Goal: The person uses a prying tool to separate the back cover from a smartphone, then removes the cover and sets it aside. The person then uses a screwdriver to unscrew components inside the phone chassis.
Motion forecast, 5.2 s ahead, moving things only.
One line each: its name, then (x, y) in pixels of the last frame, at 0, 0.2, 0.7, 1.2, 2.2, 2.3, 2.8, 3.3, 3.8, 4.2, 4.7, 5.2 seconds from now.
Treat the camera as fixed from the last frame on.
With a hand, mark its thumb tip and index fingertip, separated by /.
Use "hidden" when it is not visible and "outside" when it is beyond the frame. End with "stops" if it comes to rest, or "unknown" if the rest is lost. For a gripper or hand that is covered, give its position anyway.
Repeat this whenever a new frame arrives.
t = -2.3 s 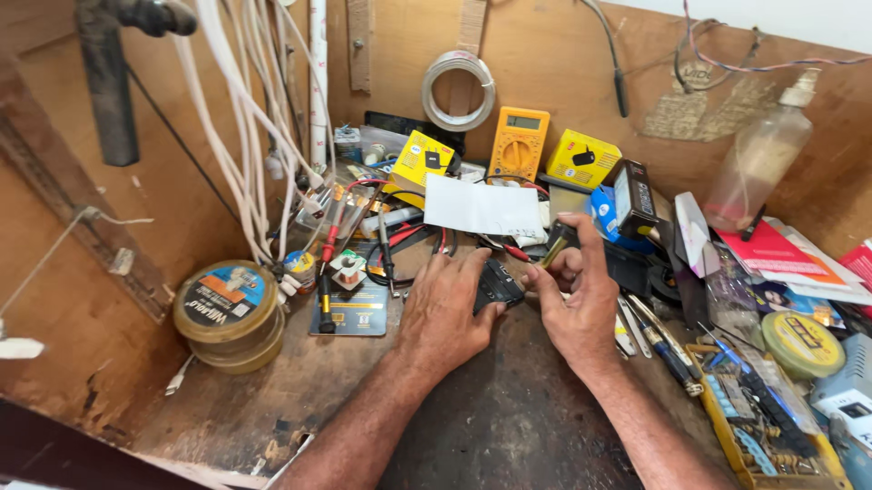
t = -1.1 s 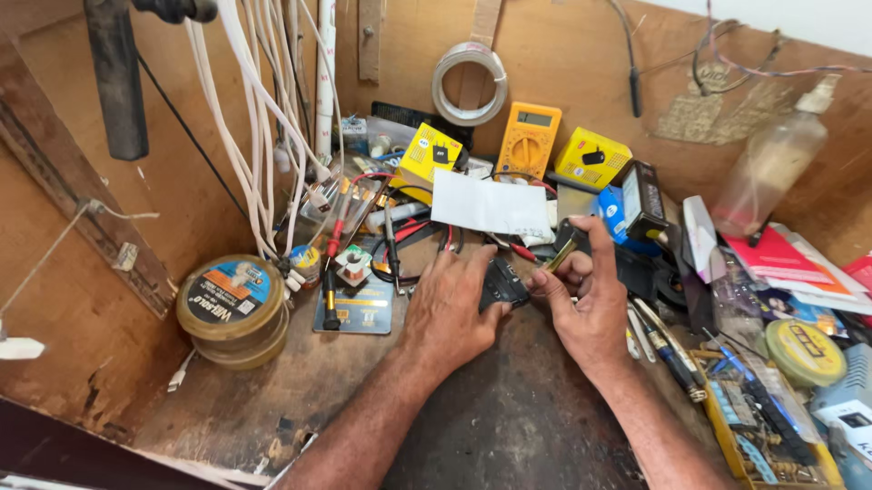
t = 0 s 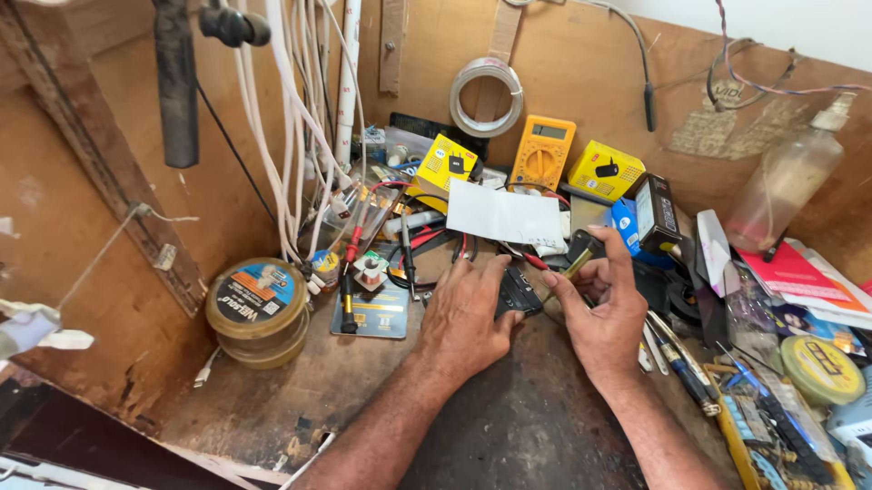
gold precision screwdriver with black cap: (574, 267) (573, 266) (576, 266) (564, 288) (557, 294) (556, 297) (551, 302) (571, 283) (579, 287) (584, 287) (579, 282) (578, 282)
left hand: (516, 318)/(503, 255) (518, 317)/(505, 256) (514, 317)/(504, 258) (515, 319)/(505, 260) (514, 317)/(504, 264) (516, 319)/(507, 265) (509, 318)/(502, 264) (516, 321)/(504, 269) (511, 327)/(499, 274) (514, 325)/(504, 271) stops
right hand: (549, 281)/(589, 231) (548, 273)/(584, 225) (555, 283)/(594, 234) (568, 286)/(582, 274) (577, 294)/(583, 293) (575, 291)/(571, 288) (577, 300)/(577, 294) (567, 282)/(562, 241) (566, 280)/(613, 246) (577, 282)/(619, 248) (565, 284)/(605, 245) (564, 281)/(602, 243)

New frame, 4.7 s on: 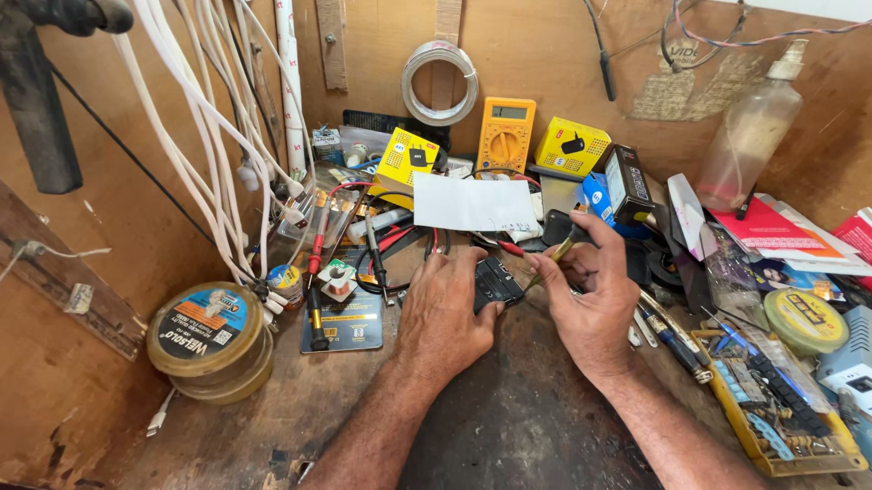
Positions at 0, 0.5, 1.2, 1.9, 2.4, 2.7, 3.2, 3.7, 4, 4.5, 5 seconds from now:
gold precision screwdriver with black cap: (555, 257) (553, 257) (546, 247) (549, 250) (557, 255) (552, 255) (554, 252) (554, 250) (573, 248) (572, 249) (564, 250)
right hand: (540, 261)/(575, 216) (539, 258)/(572, 213) (529, 258)/(555, 204) (543, 250)/(566, 204) (546, 246)/(567, 203) (541, 248)/(561, 208) (551, 250)/(575, 199) (544, 253)/(569, 201) (571, 250)/(603, 196) (554, 268)/(591, 207) (554, 256)/(595, 201)

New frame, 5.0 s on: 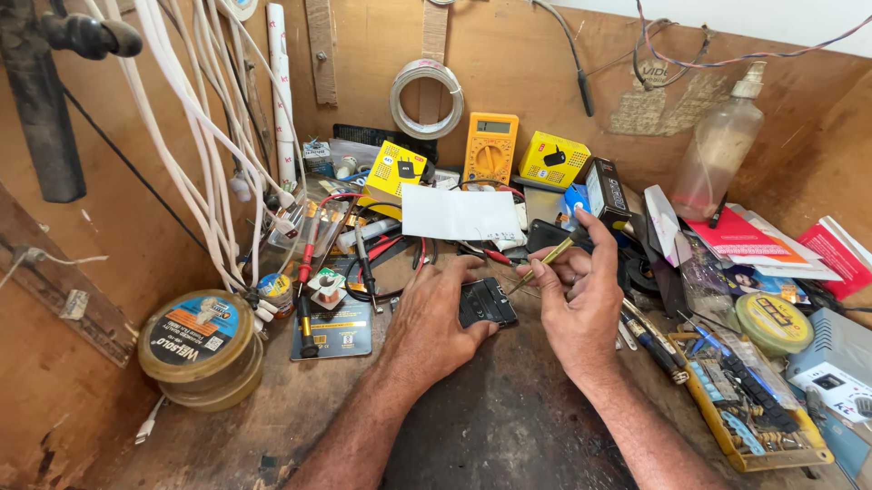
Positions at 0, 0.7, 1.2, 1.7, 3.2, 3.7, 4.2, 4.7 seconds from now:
gold precision screwdriver with black cap: (548, 259) (533, 259) (545, 252) (525, 254) (527, 232) (519, 237) (526, 235) (528, 239)
right hand: (538, 264)/(576, 212) (520, 272)/(548, 222) (533, 259)/(569, 208) (516, 264)/(545, 211) (515, 237)/(551, 190) (507, 246)/(539, 194) (512, 243)/(550, 189) (512, 253)/(550, 196)

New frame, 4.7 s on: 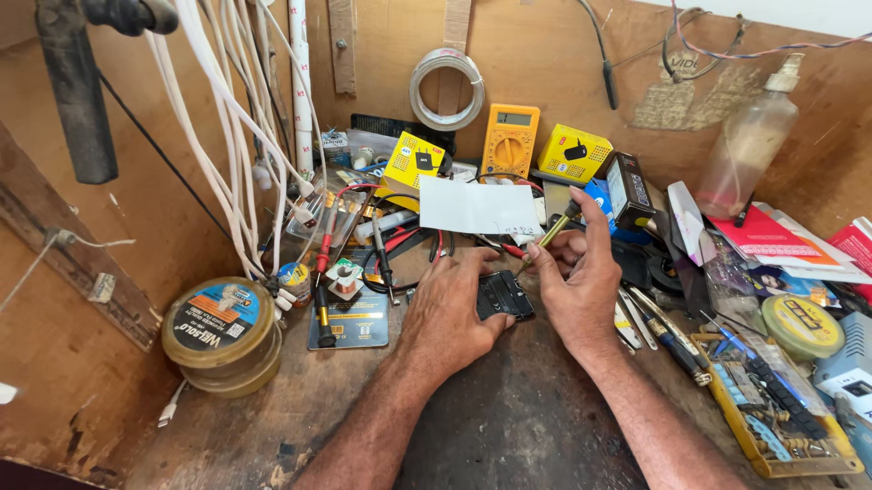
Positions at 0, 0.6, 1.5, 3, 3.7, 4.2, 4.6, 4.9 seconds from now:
black smartphone chassis: (497, 297) (497, 296) (497, 296) (484, 286) stops
gold precision screwdriver with black cap: (549, 234) (547, 241) (542, 241) (544, 251) (544, 247) (561, 242) (546, 273) (538, 281)
left hand: (507, 321)/(492, 254) (509, 321)/(492, 254) (507, 323)/(491, 256) (500, 309)/(472, 250) stops
right hand: (532, 249)/(573, 191) (530, 253)/(571, 195) (533, 250)/(560, 195) (530, 257)/(561, 209) (537, 253)/(561, 201) (557, 249)/(582, 196) (516, 290)/(530, 283) (515, 291)/(521, 281)

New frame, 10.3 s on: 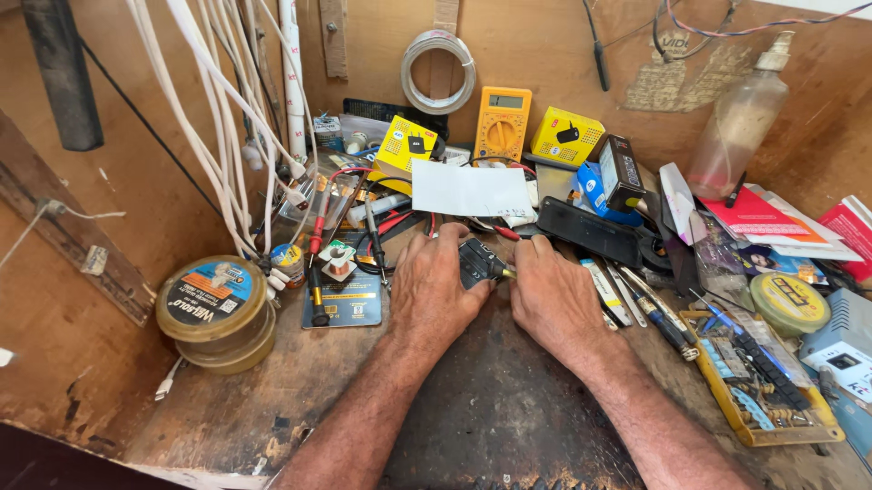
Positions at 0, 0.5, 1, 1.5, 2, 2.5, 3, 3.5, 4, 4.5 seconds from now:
black smartphone chassis: (476, 264) (476, 263) (480, 264) (463, 289) (463, 292) (468, 286) (463, 287) stops
gold precision screwdriver with black cap: (508, 274) (530, 262) (554, 252) (576, 232) (548, 222) (528, 224) (515, 260) (512, 250) (482, 253) (507, 250)
left hand: (485, 285)/(462, 232) (491, 282)/(464, 229) (501, 285)/(468, 232) (492, 287)/(438, 241) (496, 288)/(439, 235) (471, 249)/(469, 230) (463, 251)/(470, 229) (466, 253)/(473, 235) (465, 253)/(470, 231) (460, 252)/(469, 228)
right hand: (519, 281)/(526, 263) (533, 275)/(540, 260) (532, 233)/(546, 214) (552, 217)/(547, 220) (548, 224)/(552, 224) (533, 224)/(534, 214) (494, 255)/(499, 243) (490, 249)/(490, 240) (481, 258)/(485, 249) (494, 241)/(497, 232)

